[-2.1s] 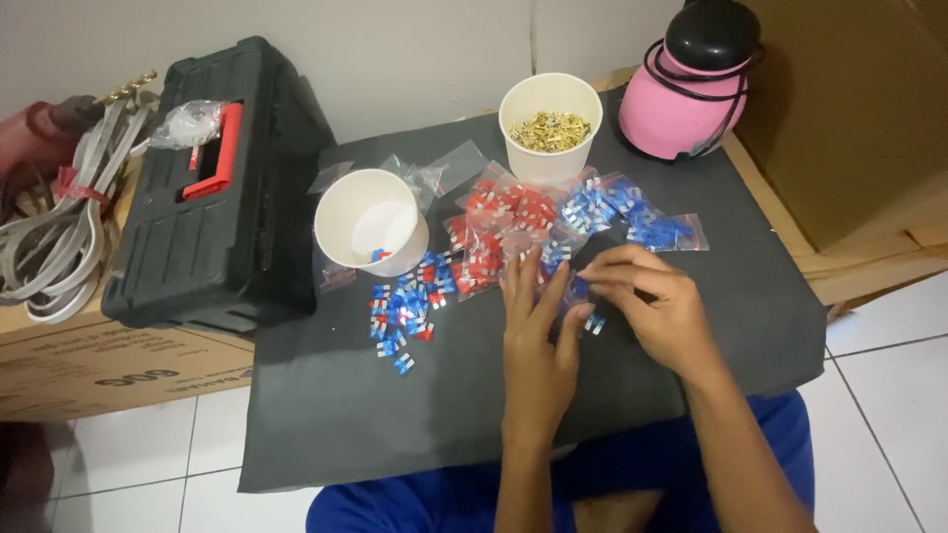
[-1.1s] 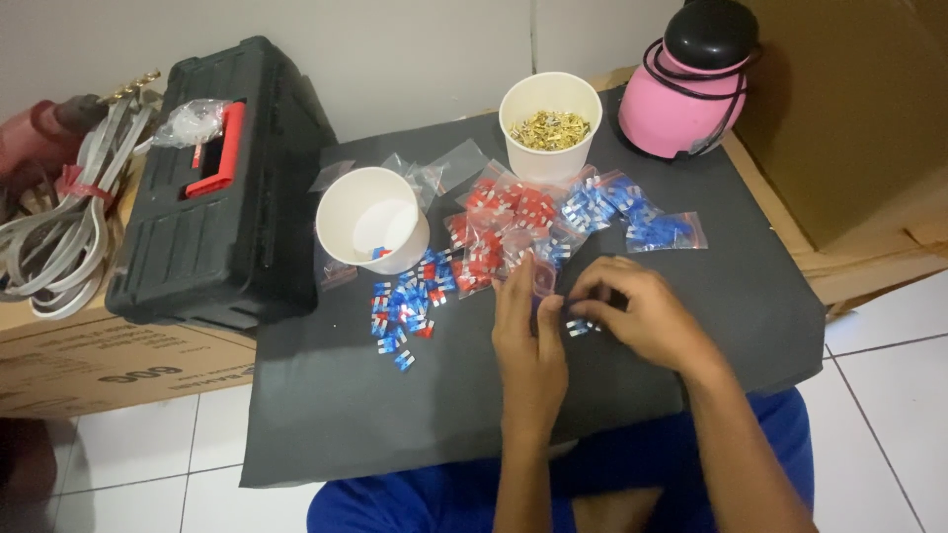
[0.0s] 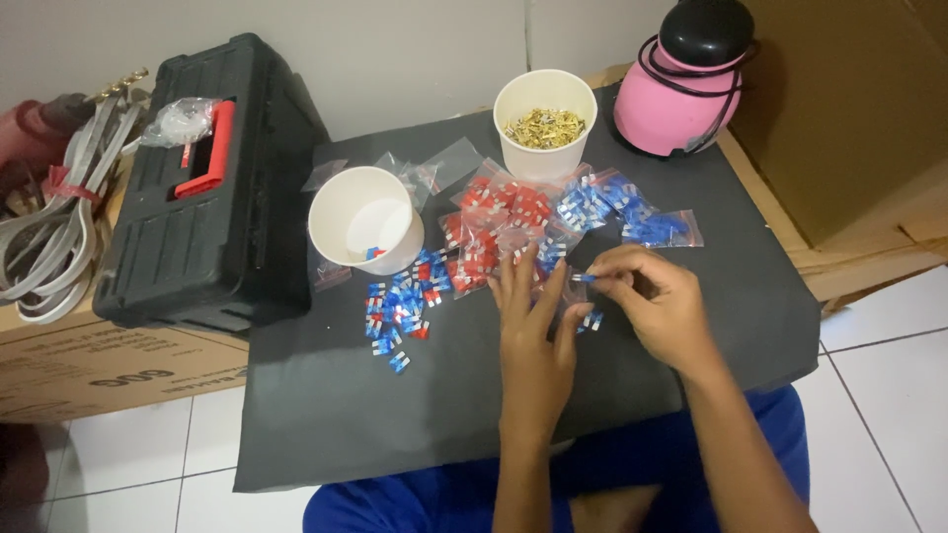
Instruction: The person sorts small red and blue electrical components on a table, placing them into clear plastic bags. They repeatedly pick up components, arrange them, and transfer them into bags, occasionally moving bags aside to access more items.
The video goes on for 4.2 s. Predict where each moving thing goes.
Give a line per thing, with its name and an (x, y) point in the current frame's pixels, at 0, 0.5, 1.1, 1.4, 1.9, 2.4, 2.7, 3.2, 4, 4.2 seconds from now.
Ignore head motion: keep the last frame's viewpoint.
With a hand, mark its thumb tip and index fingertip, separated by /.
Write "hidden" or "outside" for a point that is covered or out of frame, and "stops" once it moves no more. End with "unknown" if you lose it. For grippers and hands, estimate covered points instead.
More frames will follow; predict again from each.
clear zip bag for blue fuses: (561, 289) (558, 285) (532, 282) (530, 283) (552, 290) (563, 294) (563, 295) (535, 280) (526, 287) (527, 283)
blue blade fuse: (574, 326) (574, 326) (571, 316) (570, 306) (587, 270) (583, 279) (579, 286) hidden hidden hidden
left hand: (589, 301)/(564, 256) (577, 297)/(558, 252) (519, 297)/(537, 255) (513, 294)/(540, 262) (577, 298)/(539, 249) (593, 305)/(558, 254) (594, 305)/(559, 253) (541, 292)/(539, 250) (510, 297)/(527, 253) (522, 295)/(532, 254)
right hand: (595, 281)/(593, 274) (589, 280)/(585, 263) (577, 330)/(574, 316) (581, 307)/(575, 297) (598, 277)/(595, 263) (594, 283)/(591, 271) (590, 287)/(581, 278) (585, 300)/(574, 281) (569, 314)/(564, 306) (579, 303)/(574, 296)

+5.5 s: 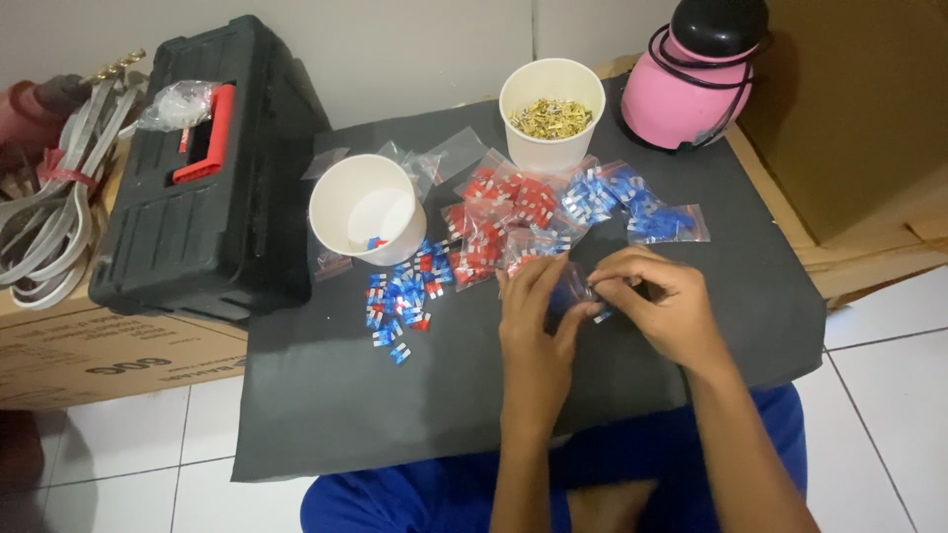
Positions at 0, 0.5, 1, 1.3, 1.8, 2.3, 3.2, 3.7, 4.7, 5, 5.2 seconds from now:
clear zip bag for blue fuses: (566, 290) (538, 277) (537, 270) (536, 271) (562, 281) (561, 285) (545, 273) (561, 284) stops
blue blade fuse: (601, 314) (601, 314) (601, 314) (597, 311) (596, 248) (581, 259) hidden hidden hidden hidden hidden
left hand: (594, 304)/(567, 252) (524, 289)/(543, 248) (536, 286)/(535, 247) (534, 291)/(535, 250) (584, 293)/(553, 246) (587, 296)/(556, 251) (553, 282)/(541, 237) (544, 288)/(556, 248) (545, 282)/(557, 273) (542, 284)/(559, 280) (544, 285)/(564, 285)
right hand: (597, 284)/(591, 283) (601, 272)/(595, 273) (620, 325)/(606, 292) (613, 317)/(603, 304) (602, 257)/(606, 235) (594, 267)/(596, 248) (620, 244)/(592, 247) (579, 286)/(580, 269) (580, 271)/(580, 272) stops

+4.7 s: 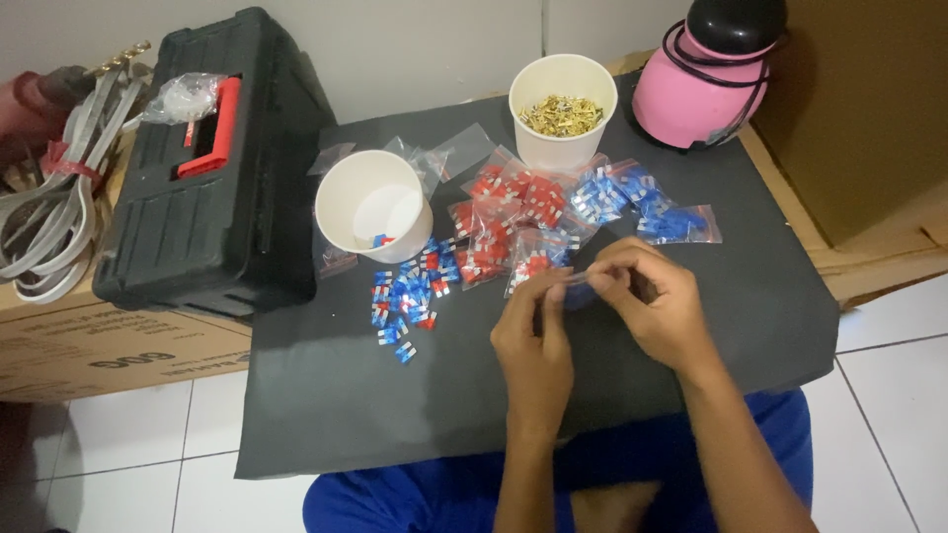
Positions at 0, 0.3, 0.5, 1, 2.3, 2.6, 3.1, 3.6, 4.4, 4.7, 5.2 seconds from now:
clear zip bag for blue fuses: (576, 290) (575, 291) (575, 291) (578, 292) (572, 291) (571, 290) (573, 292) (574, 295) (587, 281) (580, 270) (572, 269)
left hand: (555, 285)/(567, 276) (551, 287)/(568, 284) (554, 288)/(574, 288) (562, 289)/(559, 272) (564, 293)/(551, 257) (563, 292)/(552, 254) (565, 289)/(541, 251) (562, 293)/(548, 256) (581, 298)/(556, 254) (586, 296)/(535, 247) (574, 294)/(570, 272)

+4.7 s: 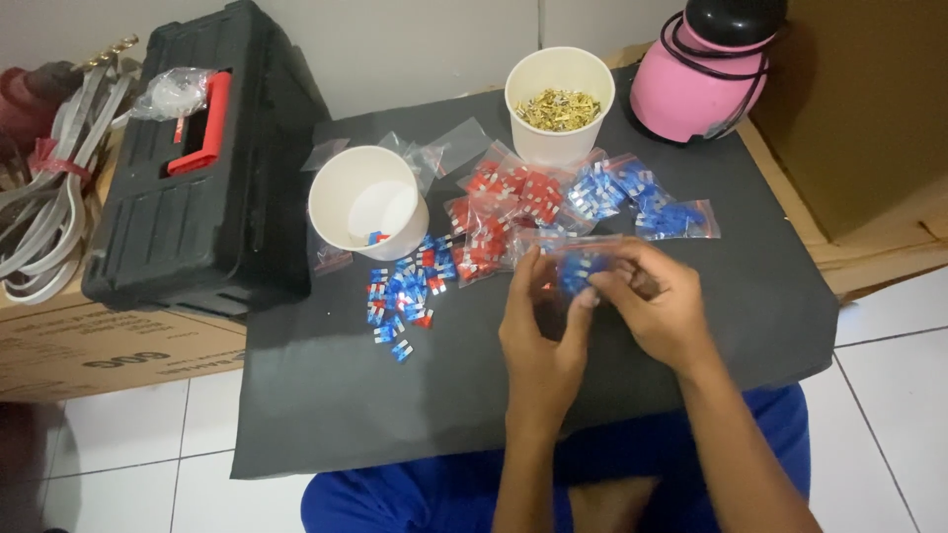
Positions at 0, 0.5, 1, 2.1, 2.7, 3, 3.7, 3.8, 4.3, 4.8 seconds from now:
clear zip bag for blue fuses: (581, 268) (573, 266) (625, 219) (630, 181) (607, 186) (610, 185) (603, 193) stops
left hand: (587, 294)/(535, 244) (575, 292)/(571, 270) (576, 277)/(568, 254) (620, 242)/(624, 217) (610, 243)/(609, 219) (614, 245)/(609, 221) (536, 293)/(528, 272) (506, 303)/(493, 282) (383, 340)/(355, 322) (375, 340)/(361, 327)
right hand: (591, 279)/(590, 258) (586, 290)/(590, 283) (637, 236)/(628, 238) (650, 230)/(644, 215) (633, 230)/(619, 212) (635, 229)/(623, 205) (575, 262)/(568, 250) (523, 290)/(518, 277) (404, 335)/(397, 313) (392, 316)/(388, 309)

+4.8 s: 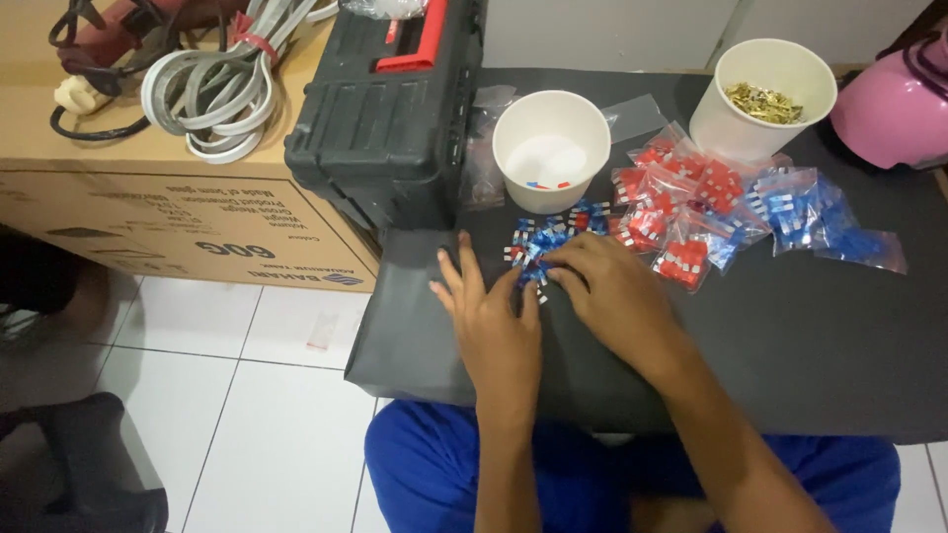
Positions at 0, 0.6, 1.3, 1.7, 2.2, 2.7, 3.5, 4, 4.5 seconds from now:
blue blade fuse: hidden hidden (594, 266) (676, 281) (743, 285) (737, 298) (731, 300) (735, 303) (738, 304)
blue blade fuse: hidden hidden (535, 264) (583, 275) (644, 290) (708, 305) (717, 307) stops
left hand: (534, 288)/(522, 272) (542, 287)/(523, 275) (541, 261)/(544, 259) (654, 281)/(659, 291) (738, 307)/(745, 305) (736, 321)/(728, 300) (730, 317)/(742, 283) (734, 316)/(743, 295) (744, 321)/(743, 294)
right hand: (557, 269)/(548, 263) (572, 272)/(563, 266) (604, 274)/(595, 260) (691, 300)/(690, 279) (765, 305)/(765, 284) (766, 318)/(764, 287) (759, 314)/(756, 282) (765, 313)/(759, 290) (770, 315)/(769, 291)

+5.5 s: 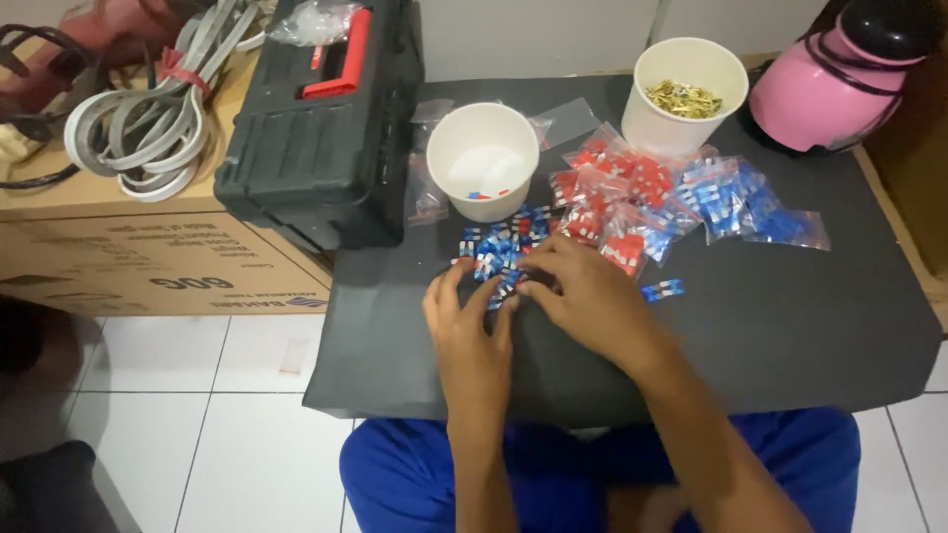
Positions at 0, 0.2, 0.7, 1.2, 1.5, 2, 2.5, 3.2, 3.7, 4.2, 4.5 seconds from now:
blue blade fuse: (671, 287) (671, 287) (671, 287) (671, 287) (671, 287) (671, 287) (671, 287) (687, 290) (693, 288) hidden hidden
blue blade fuse: (652, 293) (652, 293) (652, 293) (652, 293) (652, 293) (652, 293) (652, 293) (671, 290) (677, 287) hidden hidden
blue blade fuse: (514, 277) (505, 278) (534, 271) (548, 283) (637, 275) (691, 295) (690, 297) (707, 305) (717, 303) (716, 293) hidden
blue blade fuse: hidden (493, 300) (486, 298) (494, 296) (616, 291) (676, 307) (672, 308) (691, 304) (700, 307) (694, 304) hidden
left hand: (519, 303)/(503, 284) (504, 307)/(495, 290) (501, 299)/(485, 291) (500, 309)/(488, 296) (620, 305)/(611, 286) (682, 322)/(669, 297) (680, 326)/(662, 301) (692, 320)/(677, 288) (695, 316)/(685, 286) (661, 327)/(674, 287) (608, 310)/(607, 289)
right hand: (527, 293)/(523, 270) (517, 291)/(513, 275) (544, 279)/(535, 271) (558, 295)/(551, 278) (642, 292)/(640, 265) (699, 315)/(696, 290) (697, 321)/(691, 289) (713, 325)/(700, 296) (720, 323)/(708, 293) (703, 297)/(694, 274) (625, 295)/(611, 266)

